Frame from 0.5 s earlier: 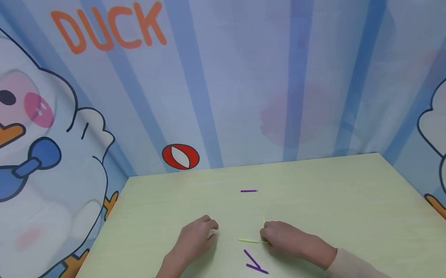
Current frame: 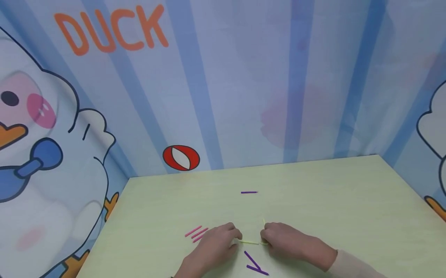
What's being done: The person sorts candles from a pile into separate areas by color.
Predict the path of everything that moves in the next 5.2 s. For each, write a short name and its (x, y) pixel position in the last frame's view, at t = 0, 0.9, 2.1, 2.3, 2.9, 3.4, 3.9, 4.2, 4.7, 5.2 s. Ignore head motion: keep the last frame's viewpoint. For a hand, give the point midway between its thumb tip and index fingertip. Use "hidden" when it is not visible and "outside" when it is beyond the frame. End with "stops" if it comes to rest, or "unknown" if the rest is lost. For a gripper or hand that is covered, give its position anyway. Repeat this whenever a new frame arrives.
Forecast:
purple candle: (252, 259) (256, 261) (247, 230) (245, 221) (245, 208) (248, 202) (250, 199) stops
left hand: (237, 235) (252, 250) (242, 223) (240, 215) (241, 203) (243, 197) (245, 193) stops

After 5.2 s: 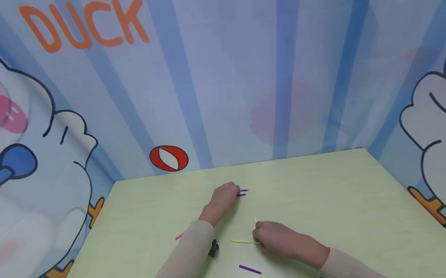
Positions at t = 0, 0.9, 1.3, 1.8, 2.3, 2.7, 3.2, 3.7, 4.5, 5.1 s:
purple candle: (250, 269) (250, 269) (250, 269) (250, 269) (250, 269) (250, 269) (250, 269) (248, 269) (245, 247) (249, 222)
left hand: (235, 191) (236, 198) (241, 216) (238, 233) (237, 234) stops
right hand: (258, 235) (258, 235) (257, 235) (255, 235) (256, 235) (256, 235) (248, 253) (248, 259) (244, 238) (248, 216)

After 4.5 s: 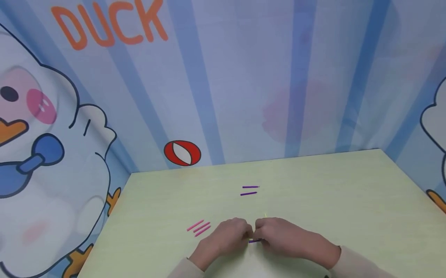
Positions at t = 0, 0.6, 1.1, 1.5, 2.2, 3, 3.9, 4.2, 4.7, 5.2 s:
purple candle: (256, 241) (260, 217) (262, 204) (262, 201) (264, 194) (261, 189) stops
right hand: (255, 233) (259, 212) (261, 201) (260, 197) (264, 192) (259, 187) (258, 187) (258, 186) (258, 195) (260, 219)

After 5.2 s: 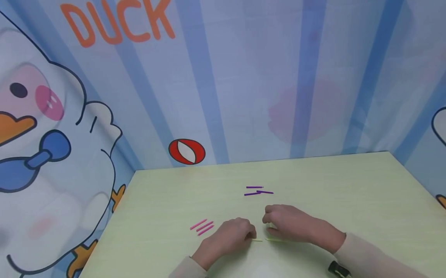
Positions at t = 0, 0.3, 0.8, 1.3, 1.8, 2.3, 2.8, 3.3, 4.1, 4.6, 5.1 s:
yellow candle: (277, 240) (277, 240) (272, 240) (273, 242) (284, 238) (299, 233) (308, 233) (315, 235) (315, 235) hidden hidden
right hand: (264, 220) (271, 228) (273, 233) (273, 234) (284, 229) (297, 226) (304, 227) (311, 229) (310, 229) (292, 222) (278, 218)

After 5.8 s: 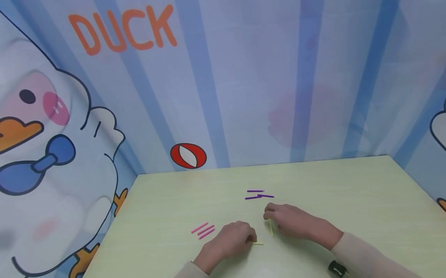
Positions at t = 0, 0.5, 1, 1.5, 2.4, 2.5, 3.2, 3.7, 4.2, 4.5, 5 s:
yellow candle: (271, 227) (272, 228) (276, 233) (280, 230) (287, 226) (288, 226) (301, 228) (311, 229) (315, 229) stops
right hand: (269, 214) (270, 218) (269, 225) (269, 224) (281, 219) (282, 220) (297, 223) (305, 223) (310, 225) stops

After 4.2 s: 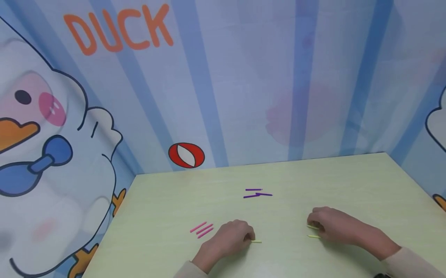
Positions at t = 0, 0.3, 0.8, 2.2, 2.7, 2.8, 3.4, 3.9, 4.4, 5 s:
yellow candle: (255, 242) (255, 242) (255, 242) (263, 240) (269, 238) (270, 238) (271, 237) (270, 235) (276, 237) (289, 236)
left hand: (248, 233) (248, 232) (248, 233) (257, 231) (260, 230) (261, 230) (263, 229) (259, 229) (264, 230) (275, 229)
right hand: (308, 222) (308, 223) (308, 222) (276, 228) (272, 232) (271, 232) (271, 231) (273, 230) (277, 230) (289, 231)

